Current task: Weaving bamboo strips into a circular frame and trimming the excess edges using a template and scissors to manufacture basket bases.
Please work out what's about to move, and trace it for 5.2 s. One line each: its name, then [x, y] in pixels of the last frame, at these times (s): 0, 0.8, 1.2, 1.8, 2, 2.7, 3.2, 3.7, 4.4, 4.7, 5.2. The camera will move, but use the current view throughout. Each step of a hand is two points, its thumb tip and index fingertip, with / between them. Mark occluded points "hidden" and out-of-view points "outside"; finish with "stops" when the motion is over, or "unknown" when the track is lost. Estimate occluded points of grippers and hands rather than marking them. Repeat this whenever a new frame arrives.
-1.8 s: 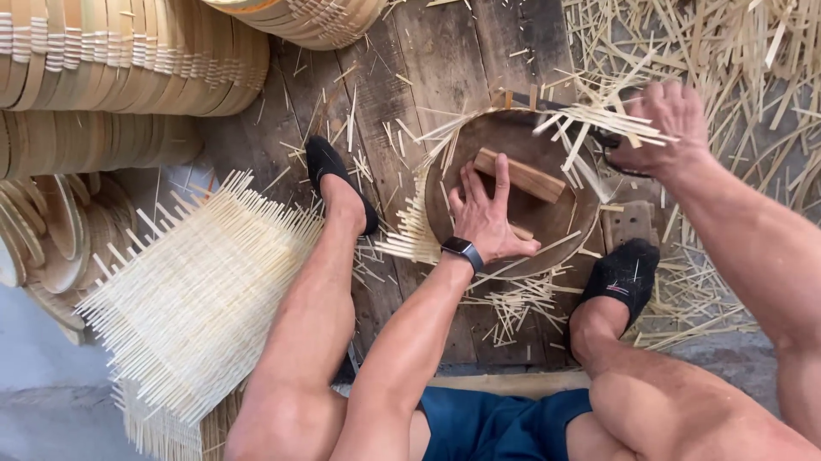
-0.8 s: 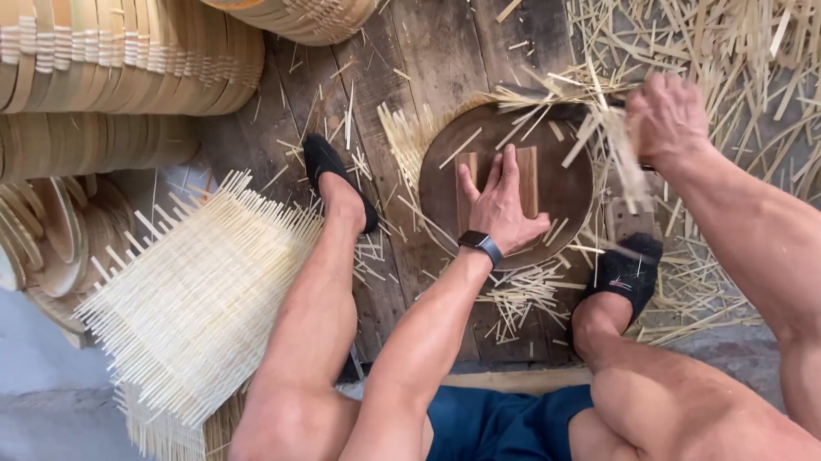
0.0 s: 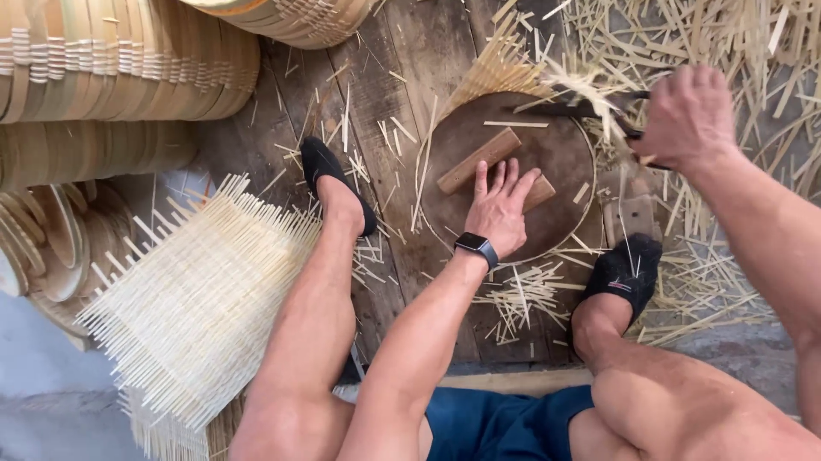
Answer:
large black scissors: [609, 115] [626, 120] [618, 120] [617, 118] [618, 121] [811, 48] [730, 84] stops
round wooden template with two handles: [508, 177] [505, 179] [504, 187] [498, 185] [501, 185] [501, 201] [501, 201] [501, 201] [501, 201] [504, 195] [512, 168]
round woven bamboo basket base: [508, 177] [505, 179] [504, 187] [498, 185] [501, 185] [501, 201] [501, 201] [501, 201] [501, 201] [504, 195] [512, 168]
left hand: [515, 219]/[531, 170] [490, 237]/[524, 216] [487, 238]/[516, 225] [544, 200]/[476, 149] [548, 203]/[483, 146] [529, 170]/[501, 131] [561, 142]/[548, 129] [494, 108]/[482, 103] [422, 171]/[412, 178] [433, 215]/[432, 222] [487, 237]/[480, 239]
right hand: [633, 138]/[670, 95] [688, 141]/[696, 124] [660, 129]/[681, 119] [628, 129]/[651, 106] [635, 128]/[658, 112] [753, 88]/[809, 82] [567, 211]/[579, 207] [555, 243]/[589, 229] [567, 236]/[576, 241] [585, 224]/[593, 222] [590, 186]/[597, 188]

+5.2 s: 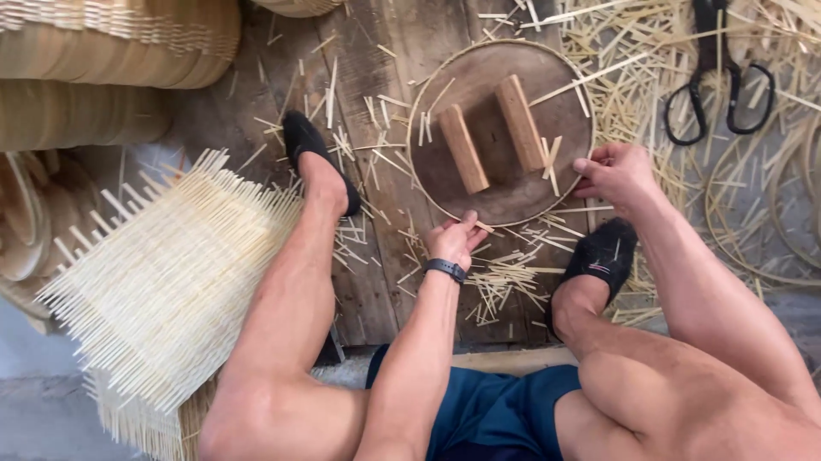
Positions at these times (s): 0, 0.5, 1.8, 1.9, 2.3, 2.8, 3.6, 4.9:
round wooden template with two handles: [502, 133] [509, 132] [567, 96] [573, 120] [608, 176] [578, 132] hidden [509, 162]
round woven bamboo basket base: [502, 133] [509, 132] [555, 47] [533, 74] [416, 85] [461, 139] [549, 135] [507, 34]
left hand: [476, 211]/[469, 214] [459, 200]/[451, 199] [494, 71]/[498, 40] [477, 71]/[477, 42] [303, 43]/[346, 71] [388, 52]/[405, 85] [439, 154]/[445, 159] [440, 155]/[455, 137]
right hand: [579, 159]/[585, 161] [576, 144]/[606, 125] [556, 131]/[554, 105] [578, 151]/[571, 119] [630, 192]/[619, 182] [650, 131]/[630, 136] [666, 126]/[658, 122] [688, 153]/[663, 164]

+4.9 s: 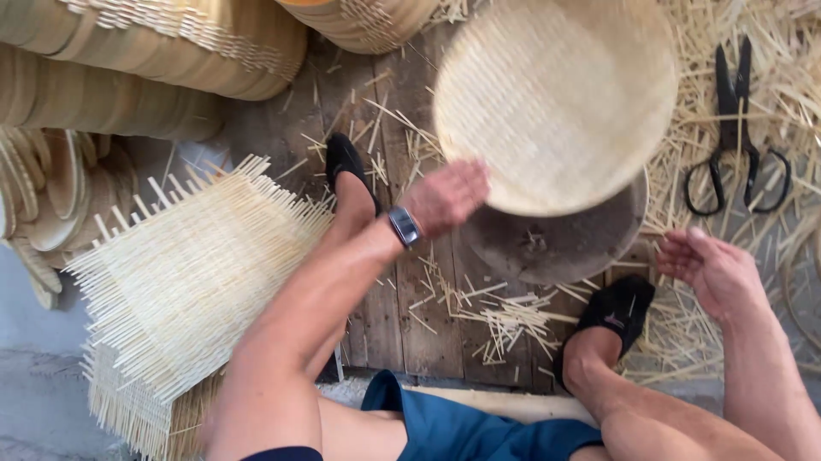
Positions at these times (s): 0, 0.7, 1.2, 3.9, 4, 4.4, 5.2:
round woven bamboo basket base: [555, 97] outside outside hidden hidden hidden hidden
square woven bamboo mat: [199, 277] [199, 277] [199, 277] outside [494, 161] [524, 150] [527, 145]
left hand: [470, 192]/[487, 178] outside [328, 107]/[302, 57] [158, 299]/[132, 256] [339, 273]/[352, 236] [508, 265]/[507, 236] [433, 166]/[428, 157]
right hand: [696, 230]/[671, 236] [702, 251]/[683, 259] [630, 246]/[618, 264] [647, 217]/[628, 222] [648, 203]/[630, 204] [628, 185]/[621, 178] [613, 164]/[621, 159]

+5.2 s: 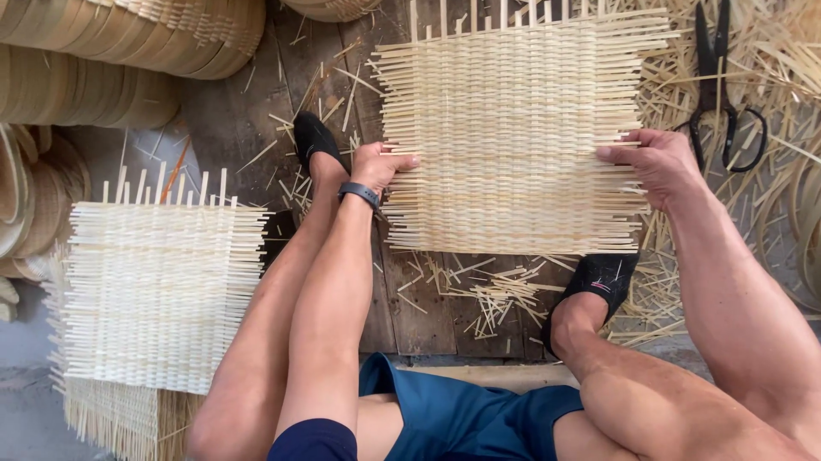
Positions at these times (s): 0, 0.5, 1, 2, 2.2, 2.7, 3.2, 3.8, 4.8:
thin bamboo hoop: hidden hidden hidden [623, 194] [659, 258] [628, 278] [622, 230] [588, 177] [533, 160]
left hand: [417, 159]/[410, 149] [477, 213]/[529, 173] [493, 251]/[529, 180] [491, 81]/[510, 95] [493, 151]/[522, 158] [440, 137]/[477, 210] [456, 145]/[466, 188] [428, 139]/[441, 183] [385, 131]/[394, 158]
right hand: [600, 152]/[607, 146] [607, 144]/[613, 139] outside [662, 325]/[687, 241] [582, 174]/[677, 42] [530, 155]/[594, 158] [566, 75]/[667, 113] [710, 25]/[721, 31] [708, 57]/[695, 121]

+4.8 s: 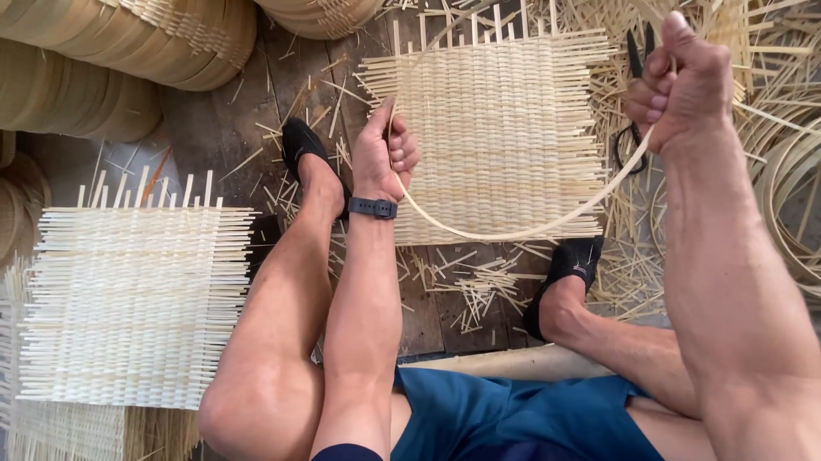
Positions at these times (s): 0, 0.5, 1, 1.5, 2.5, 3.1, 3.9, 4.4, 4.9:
thin bamboo hoop: [529, 113] [491, 127] [484, 136] [486, 130] [491, 131] [498, 141] [495, 150] [483, 151] [493, 152]
left hand: [384, 97]/[393, 124] [386, 123]/[386, 127] [401, 149]/[387, 136] [404, 146]/[399, 144] [444, 59]/[429, 41] [480, 39]/[482, 32] [485, 31]/[464, 68] [475, 41]/[462, 66] [410, 77]/[415, 106]
right hand: [671, 8]/[664, 64] [581, 108]/[586, 100] [568, 121]/[576, 112] [567, 118]/[577, 114] [485, 192]/[509, 119] [489, 119]/[489, 87] [541, 40]/[550, 94] [546, 15]/[552, 26] [413, 69]/[463, 79]

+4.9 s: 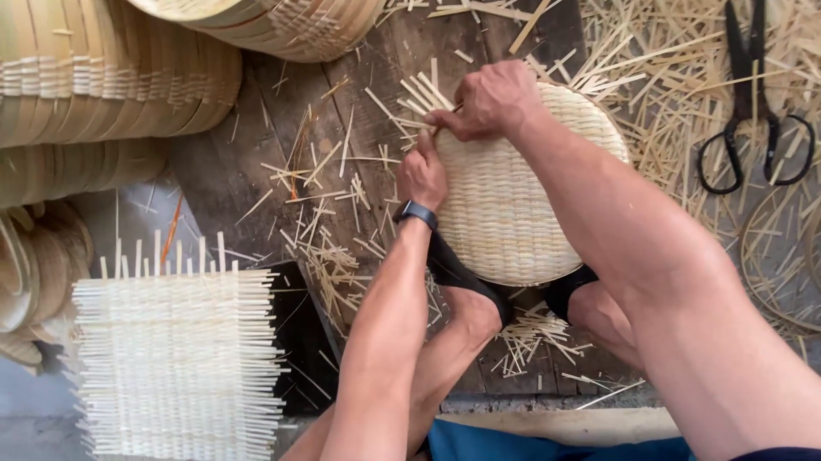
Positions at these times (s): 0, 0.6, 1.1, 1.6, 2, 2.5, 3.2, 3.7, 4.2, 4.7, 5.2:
large black scissors: [750, 102] [750, 102] [750, 102] [750, 102] [750, 102] [723, 145] [625, 165] [644, 184] [637, 143] stops
round wooden template with two handles: hidden hidden hidden [551, 171] [529, 191] [514, 178] [520, 181] [520, 184] [529, 186] [529, 196] [523, 201]
square woven bamboo mat: [523, 186] [501, 154] [500, 169] [544, 166] [529, 191] [514, 178] [520, 181] [520, 184] [529, 186] [529, 196] [523, 201]
thin bamboo hoop: [526, 186] [501, 157] [500, 170] [548, 170] [529, 191] [514, 178] [520, 181] [520, 184] [529, 186] [529, 196] [523, 201]
left hand: [423, 129]/[434, 147] [396, 145]/[385, 150] [415, 168]/[400, 170] [394, 168]/[427, 163] [494, 168]/[433, 152] [554, 176]/[456, 148] [561, 198]/[497, 127] [566, 189]/[483, 142] [569, 195]/[492, 141] [554, 230]/[522, 140] [522, 258]/[552, 161]
right hand: [423, 126]/[481, 129] [719, 176]/[748, 164] [590, 181]/[603, 168] [716, 129]/[656, 143] [697, 163]/[722, 152] [695, 182]/[745, 180] [598, 189]/[622, 218] [638, 210]/[692, 213] [644, 164]/[684, 146] [651, 159]/[684, 134] [664, 154]/[689, 144]

